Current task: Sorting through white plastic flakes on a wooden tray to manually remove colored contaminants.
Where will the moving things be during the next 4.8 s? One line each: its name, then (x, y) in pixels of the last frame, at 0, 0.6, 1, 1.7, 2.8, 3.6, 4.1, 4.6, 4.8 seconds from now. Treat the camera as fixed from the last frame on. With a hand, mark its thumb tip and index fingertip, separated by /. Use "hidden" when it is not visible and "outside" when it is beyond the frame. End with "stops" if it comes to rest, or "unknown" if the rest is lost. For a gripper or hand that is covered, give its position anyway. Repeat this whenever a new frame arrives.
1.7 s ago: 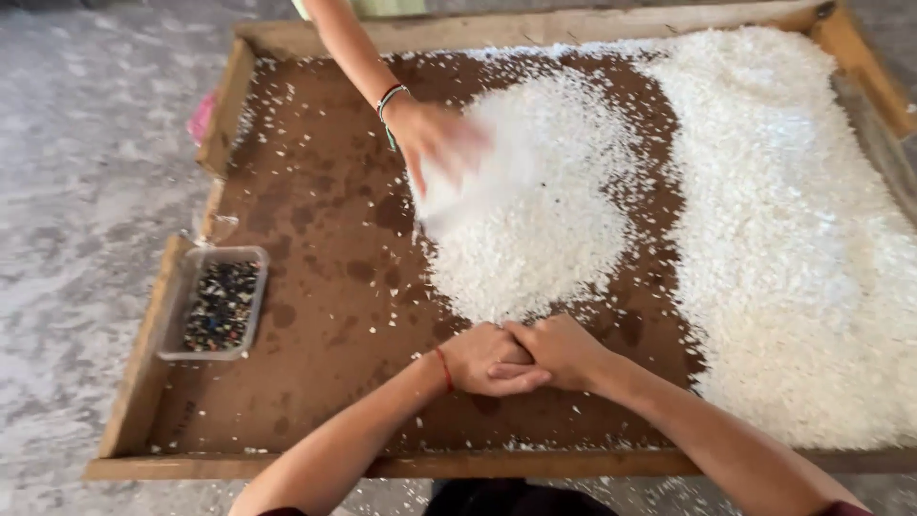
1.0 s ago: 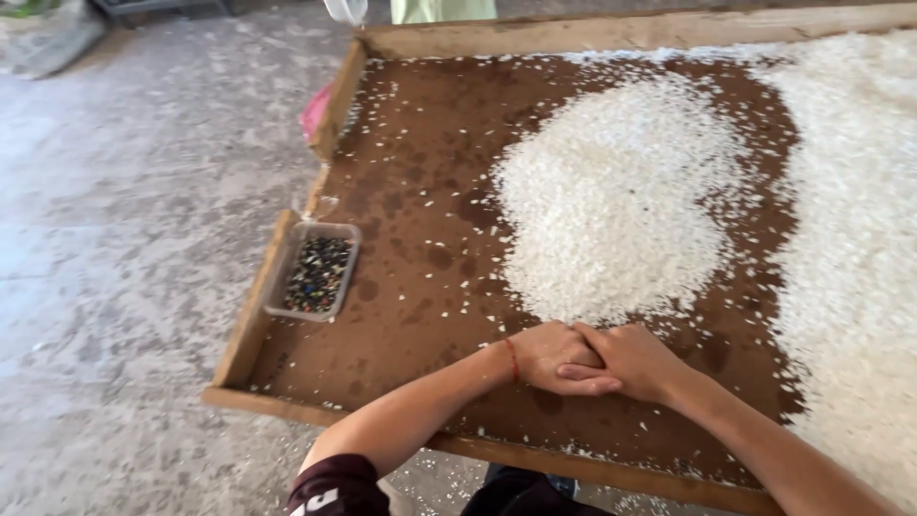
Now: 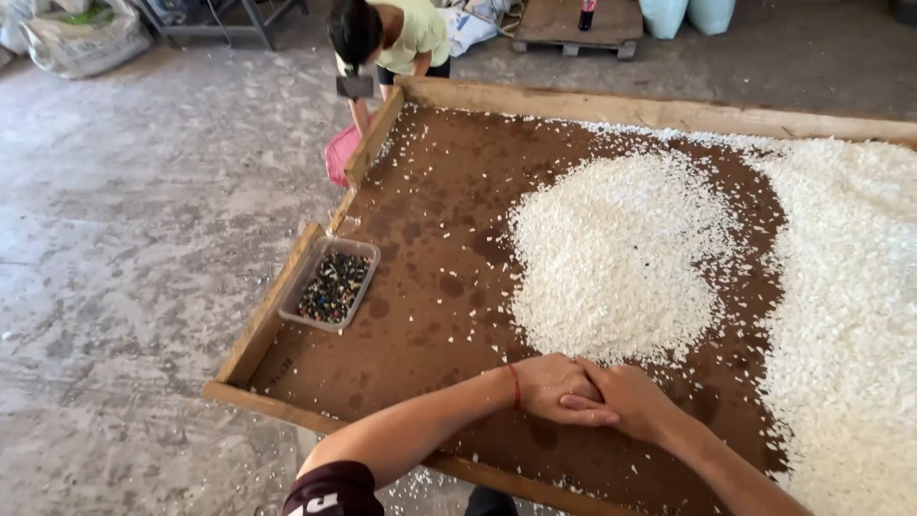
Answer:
left hand: (609, 419)/(590, 419) (610, 423)/(588, 420) (613, 421)/(580, 415) (614, 415)/(574, 414) (619, 397)/(569, 419) (616, 400)/(565, 419) stops
right hand: (565, 401)/(571, 359) (565, 403)/(570, 360) (566, 403)/(574, 364) (568, 401)/(575, 366) (566, 383)/(573, 375) stops

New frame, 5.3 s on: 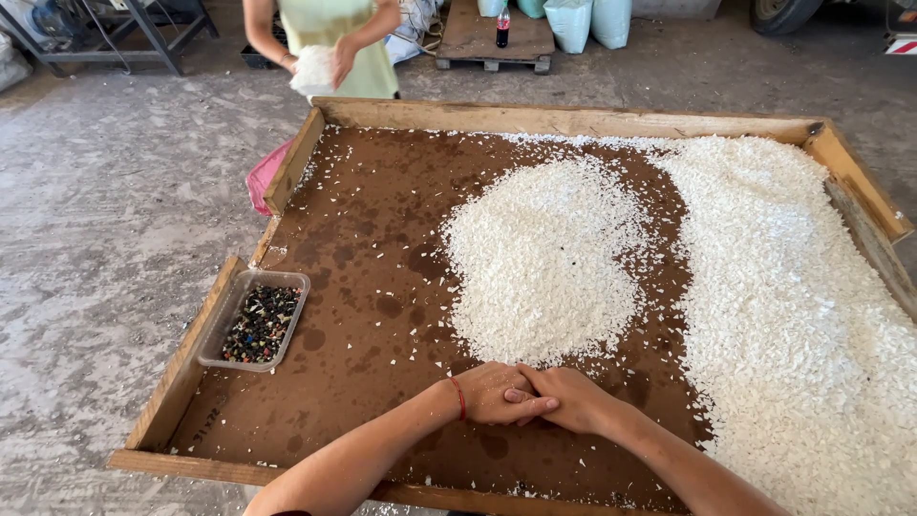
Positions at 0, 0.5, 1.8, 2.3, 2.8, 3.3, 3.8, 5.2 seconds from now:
pile of white plastic flakes: (545, 264) (545, 264) (545, 264) (545, 264) (545, 264) (545, 264) (545, 264) (493, 260)
left hand: (556, 402)/(510, 429) (555, 402)/(509, 428) (555, 401)/(508, 426) (555, 400)/(508, 424) (555, 400)/(510, 418) (554, 399)/(507, 422) (555, 406)/(520, 418) (448, 390)/(458, 328)
right hand: (508, 395)/(517, 392) (507, 394)/(515, 389) (506, 393)/(515, 388) (507, 392)/(515, 386) (508, 390)/(516, 385) (507, 391)/(515, 386) (508, 397)/(515, 383) (507, 398)/(498, 361)

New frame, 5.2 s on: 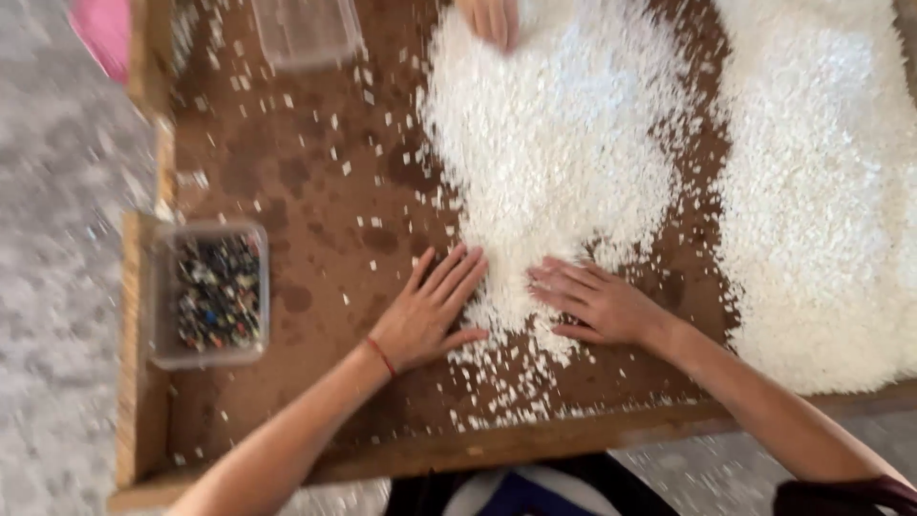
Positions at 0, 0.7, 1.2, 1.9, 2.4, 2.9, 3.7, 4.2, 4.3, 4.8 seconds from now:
pile of white plastic flakes: (537, 179) (578, 194) (582, 227) (572, 233) (574, 238) (576, 236) (550, 227) (544, 223) (540, 223) (533, 230)
left hand: (493, 344)/(491, 266) (538, 326)/(518, 241) (523, 309)/(518, 241) (522, 320)/(522, 305) (513, 303)/(518, 301) (481, 276)/(501, 266) (478, 344)/(460, 245) (481, 361)/(495, 305) (479, 338)/(486, 286) (430, 266)/(405, 213)
right hand: (551, 328)/(533, 286) (607, 283)/(602, 264) (599, 328)/(584, 327) (589, 316)/(576, 307) (575, 334)/(565, 332) (559, 289)/(551, 239) (547, 354)/(530, 338) (495, 332)/(482, 316) (500, 315)/(486, 303) (441, 325)/(427, 285)

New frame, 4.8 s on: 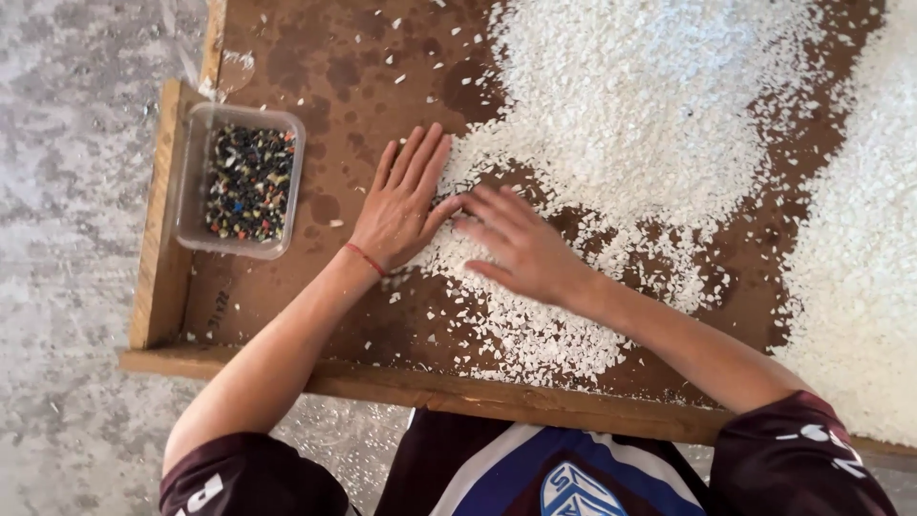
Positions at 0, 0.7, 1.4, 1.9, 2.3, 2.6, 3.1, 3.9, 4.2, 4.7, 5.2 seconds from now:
pile of white plastic flakes: (587, 179) (582, 188) (581, 191) (577, 191) (588, 192) (595, 184) (594, 183) (589, 191) (595, 194) (594, 200) (596, 190)
left hand: (464, 201)/(450, 137) (467, 231)/(468, 153) (445, 218)/(431, 131) (464, 226)/(457, 144) (471, 232)/(464, 147) (484, 242)/(484, 158) (563, 292)/(578, 201) (550, 341)/(594, 287) (508, 358)/(552, 269) (474, 378)/(520, 298) (555, 329)/(588, 249)
right hand: (462, 265)/(456, 220) (457, 206)/(469, 151) (468, 273)/(446, 226) (510, 185)/(513, 136) (558, 276)/(550, 220) (582, 287)/(576, 226) (600, 292)/(596, 231) (596, 352)/(587, 326) (602, 346)/(579, 311) (579, 354)/(555, 305) (603, 345)/(591, 302)

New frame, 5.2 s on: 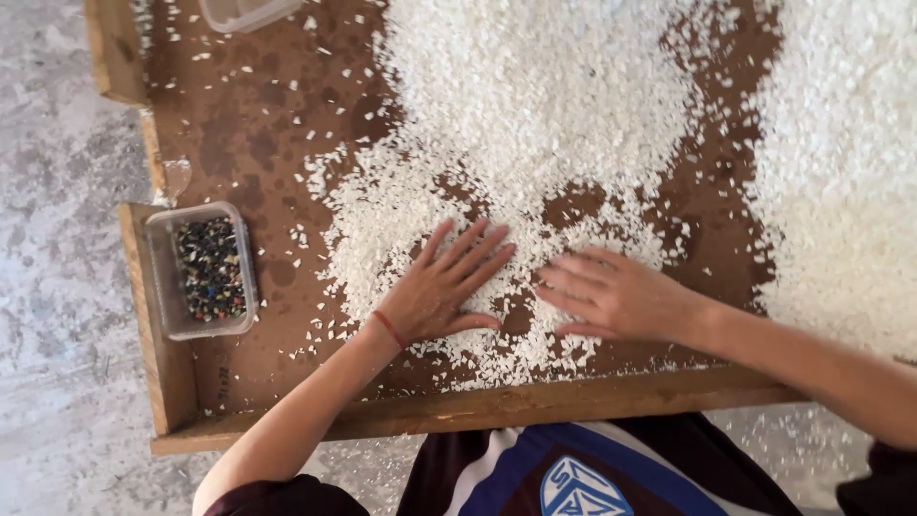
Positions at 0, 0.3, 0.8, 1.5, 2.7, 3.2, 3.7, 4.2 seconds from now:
pile of white plastic flakes: (509, 186) (503, 189) (504, 198) (496, 198) (472, 180) (507, 175) (536, 145) (542, 155)
left hand: (504, 333)/(516, 248) (491, 335)/(497, 241) (490, 332)/(499, 242) (471, 313)/(468, 225) (459, 290)/(448, 226) (472, 292)/(461, 212) (593, 267)/(598, 181) (540, 312)/(548, 233)
right hand: (560, 336)/(540, 295) (537, 306)/(520, 260) (526, 271)/(516, 233) (506, 256)/(511, 246) (239, 263)/(246, 257) (595, 155)/(588, 121) (662, 204)/(642, 193) (600, 154)/(603, 142)

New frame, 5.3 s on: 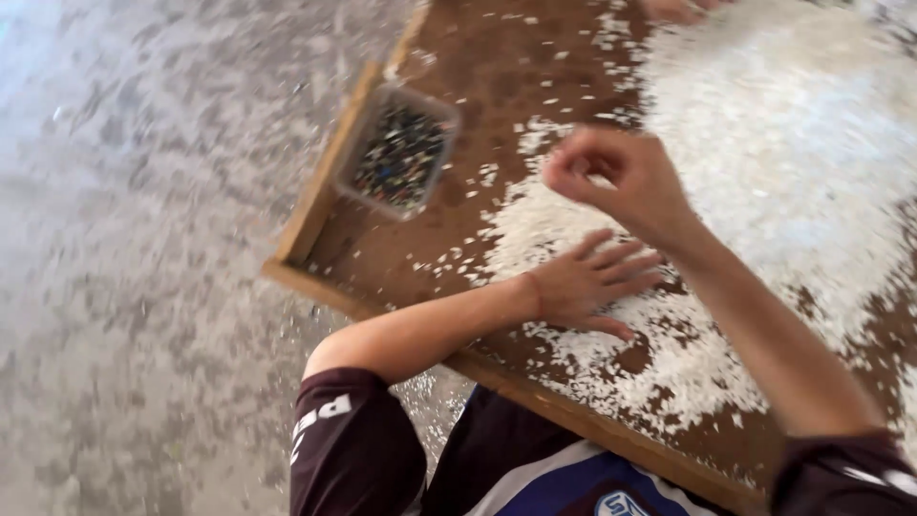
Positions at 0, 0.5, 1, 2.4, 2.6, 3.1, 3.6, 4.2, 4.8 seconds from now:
pile of white plastic flakes: (731, 222) (729, 203) (725, 224) (715, 244) (722, 234) (754, 227) (753, 219) (742, 223) (734, 222)
left hand: (635, 347)/(660, 280) (634, 340)/(663, 269) (642, 283)/(645, 208) (651, 347)/(691, 268) (651, 323)/(681, 244) (714, 357)/(754, 283) (669, 335)/(706, 261) (660, 284)/(675, 202) (659, 304)/(684, 217)
right hand: (544, 188)/(549, 175) (618, 168)/(616, 156) (655, 382)/(647, 321) (710, 379)/(740, 317) (706, 402)/(711, 344) (751, 344)/(762, 294) (732, 327)/(745, 270) (705, 361)/(707, 305) (681, 316)/(686, 256)

